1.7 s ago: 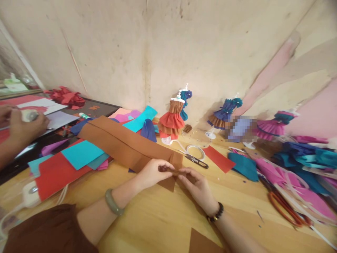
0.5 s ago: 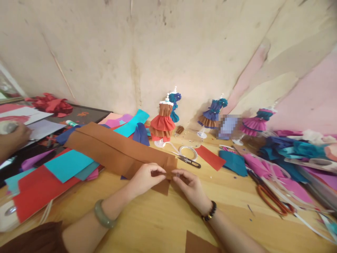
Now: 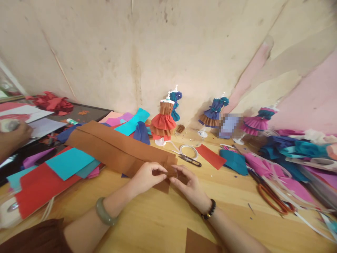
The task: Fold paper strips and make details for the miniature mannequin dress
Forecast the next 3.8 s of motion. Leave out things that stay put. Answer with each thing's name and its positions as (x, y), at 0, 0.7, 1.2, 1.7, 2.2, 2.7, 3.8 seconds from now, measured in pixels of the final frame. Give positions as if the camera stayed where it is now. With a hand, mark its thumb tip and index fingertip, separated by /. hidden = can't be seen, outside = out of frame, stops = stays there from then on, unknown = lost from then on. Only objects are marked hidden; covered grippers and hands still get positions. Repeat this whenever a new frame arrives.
right hand: (172, 178)/(171, 167) (172, 178)/(170, 175) (174, 177)/(172, 174) stops

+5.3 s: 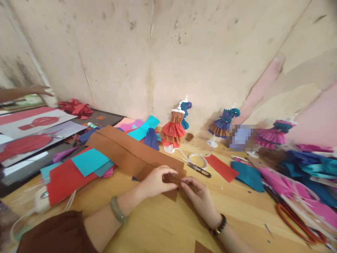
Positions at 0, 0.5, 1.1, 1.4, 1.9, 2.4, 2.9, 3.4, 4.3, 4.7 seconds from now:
left hand: (178, 187)/(178, 176) (177, 184)/(179, 183) (175, 181)/(177, 179) (173, 179)/(177, 177) (173, 180)/(177, 176) (174, 181)/(177, 177) (175, 182)/(181, 176) (173, 178)/(176, 175) (175, 181)/(179, 179) (175, 179)/(179, 178)

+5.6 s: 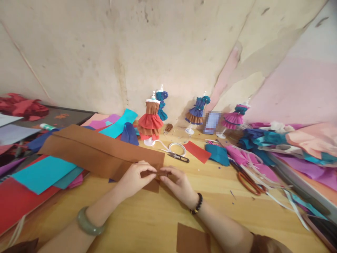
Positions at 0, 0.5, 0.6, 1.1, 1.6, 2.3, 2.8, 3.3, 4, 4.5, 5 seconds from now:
small brown paper strip: (158, 175) (158, 177) (158, 187) (153, 191) (156, 189) stops
left hand: (154, 175)/(157, 174) (155, 172)/(156, 164) (156, 173)/(157, 162) (156, 175)/(158, 173) (153, 174)/(157, 171) (150, 172)/(157, 171) (155, 177)/(159, 170) (155, 177)/(159, 176) (153, 174)/(157, 172) stops

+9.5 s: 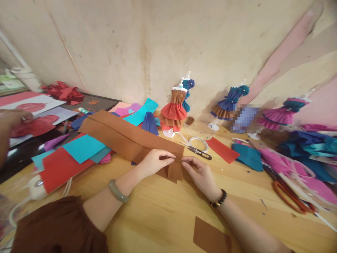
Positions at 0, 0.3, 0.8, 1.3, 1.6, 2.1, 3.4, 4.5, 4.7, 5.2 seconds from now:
small brown paper strip: (176, 169) (173, 170) (173, 162) (174, 155) (173, 152) (172, 150) (173, 153) stops
left hand: (174, 161)/(177, 159) (176, 165)/(179, 160) (167, 156)/(169, 156) (171, 150)/(172, 149) (169, 149)/(172, 148) (170, 148)/(171, 145) (173, 146)/(171, 146) (173, 149)/(171, 146) (171, 148)/(172, 148) (172, 151)/(175, 147)
right hand: (183, 163)/(182, 161) (180, 164)/(179, 163) (184, 162)/(182, 157) (186, 157)/(182, 154) (175, 156)/(175, 140) (177, 148)/(173, 145) (178, 150)/(175, 149) (179, 149)/(176, 149) (178, 151)/(175, 148) (178, 151)/(174, 146)

